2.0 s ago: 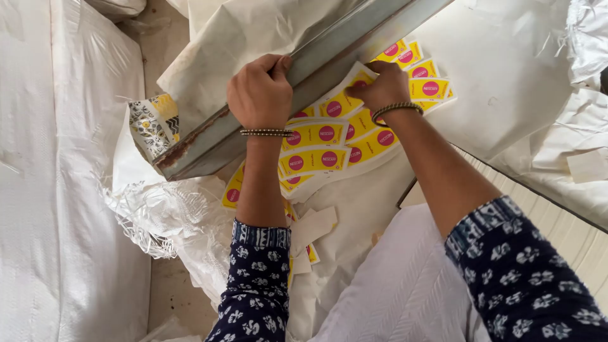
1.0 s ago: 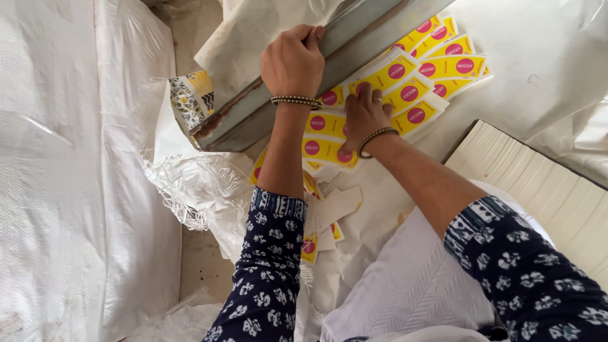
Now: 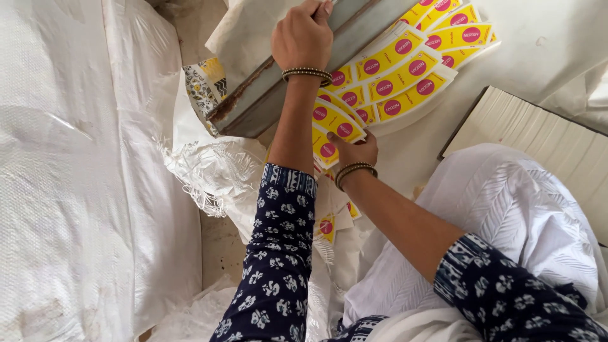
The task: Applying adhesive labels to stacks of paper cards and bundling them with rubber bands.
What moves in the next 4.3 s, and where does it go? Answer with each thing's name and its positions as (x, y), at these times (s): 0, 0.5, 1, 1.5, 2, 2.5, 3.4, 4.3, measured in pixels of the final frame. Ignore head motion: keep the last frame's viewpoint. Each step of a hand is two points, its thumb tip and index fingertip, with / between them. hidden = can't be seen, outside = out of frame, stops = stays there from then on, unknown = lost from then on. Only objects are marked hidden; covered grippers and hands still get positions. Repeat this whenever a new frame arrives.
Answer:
empty grey metal tray: (323, 49) (350, 51) (449, 48) stops
bunch of yellow and pink printed cards: (333, 128) (366, 131) (603, 280) outside outside outside outside outside
left hand: outside/(321, 9) (358, 40)/(353, 30) (506, 177)/(523, 140) outside outside outside outside outside
right hand: (331, 133)/(358, 126) (375, 135)/(390, 137) outside outside outside outside outside outside

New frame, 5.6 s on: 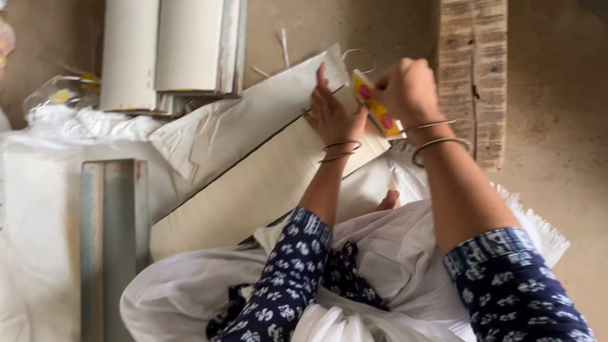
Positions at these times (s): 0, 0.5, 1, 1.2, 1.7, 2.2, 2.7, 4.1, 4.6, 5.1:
bunch of yellow and pink printed cards: (377, 105) (370, 107) (371, 109) (370, 113) (368, 116) (371, 112) (365, 111) (367, 123) (368, 124) (370, 118)
left hand: (367, 106)/(322, 65) (366, 108)/(317, 68) (367, 110)/(316, 74) (366, 108)/(312, 73) (361, 111)/(310, 76) (362, 114)/(311, 74) (358, 114)/(311, 76) (361, 108)/(315, 69) stops
right hand: (363, 89)/(375, 83) (359, 92)/(369, 96) (358, 94)/(366, 95) (356, 99)/(363, 100) (363, 104)/(371, 105) (384, 128)/(389, 123) (376, 133)/(390, 132) (356, 95)/(354, 94) (358, 109)/(374, 115) (384, 133)/(384, 129)

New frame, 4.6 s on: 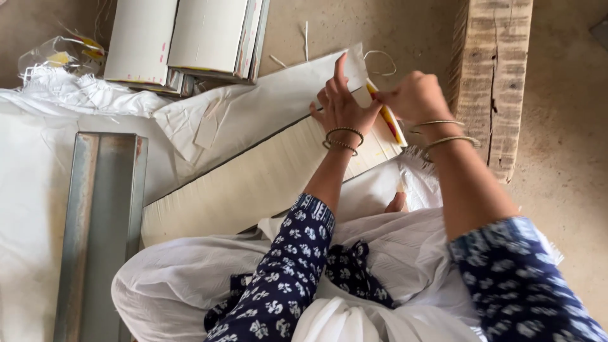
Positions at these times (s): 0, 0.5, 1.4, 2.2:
right hand: (379, 99)/(394, 106) (400, 125)/(399, 121) (374, 90)/(375, 85) (384, 103)/(391, 102)

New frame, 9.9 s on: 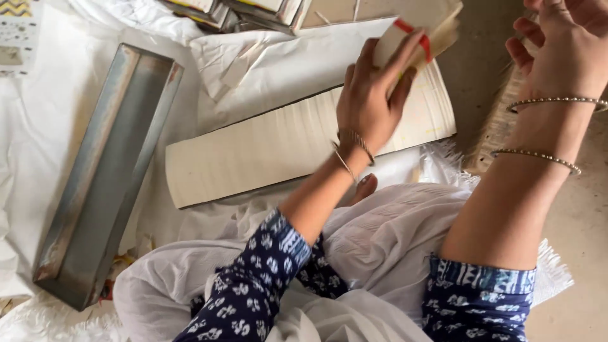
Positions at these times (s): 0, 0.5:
paper bundle with red rubber band: (416, 40) (469, 78)
left hand: (407, 84)/(418, 53) (452, 98)/(475, 69)

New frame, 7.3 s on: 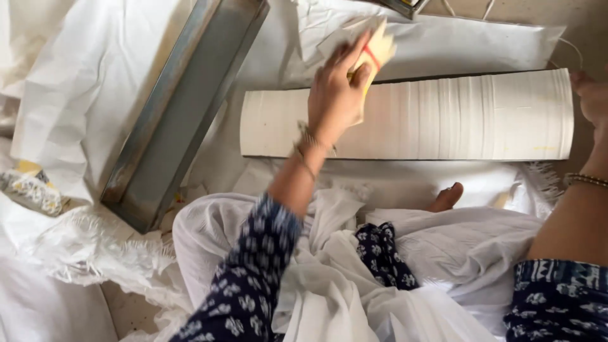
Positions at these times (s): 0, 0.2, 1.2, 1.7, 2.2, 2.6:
paper bundle with red rubber band: (371, 57) (396, 91) (509, 90) outside (590, 49) (570, 57)
left hand: (365, 79)/(364, 43) (388, 101)/(398, 70) (500, 94)/(527, 59) (571, 87)/outside (569, 64)/(602, 27) (540, 96)/(566, 55)

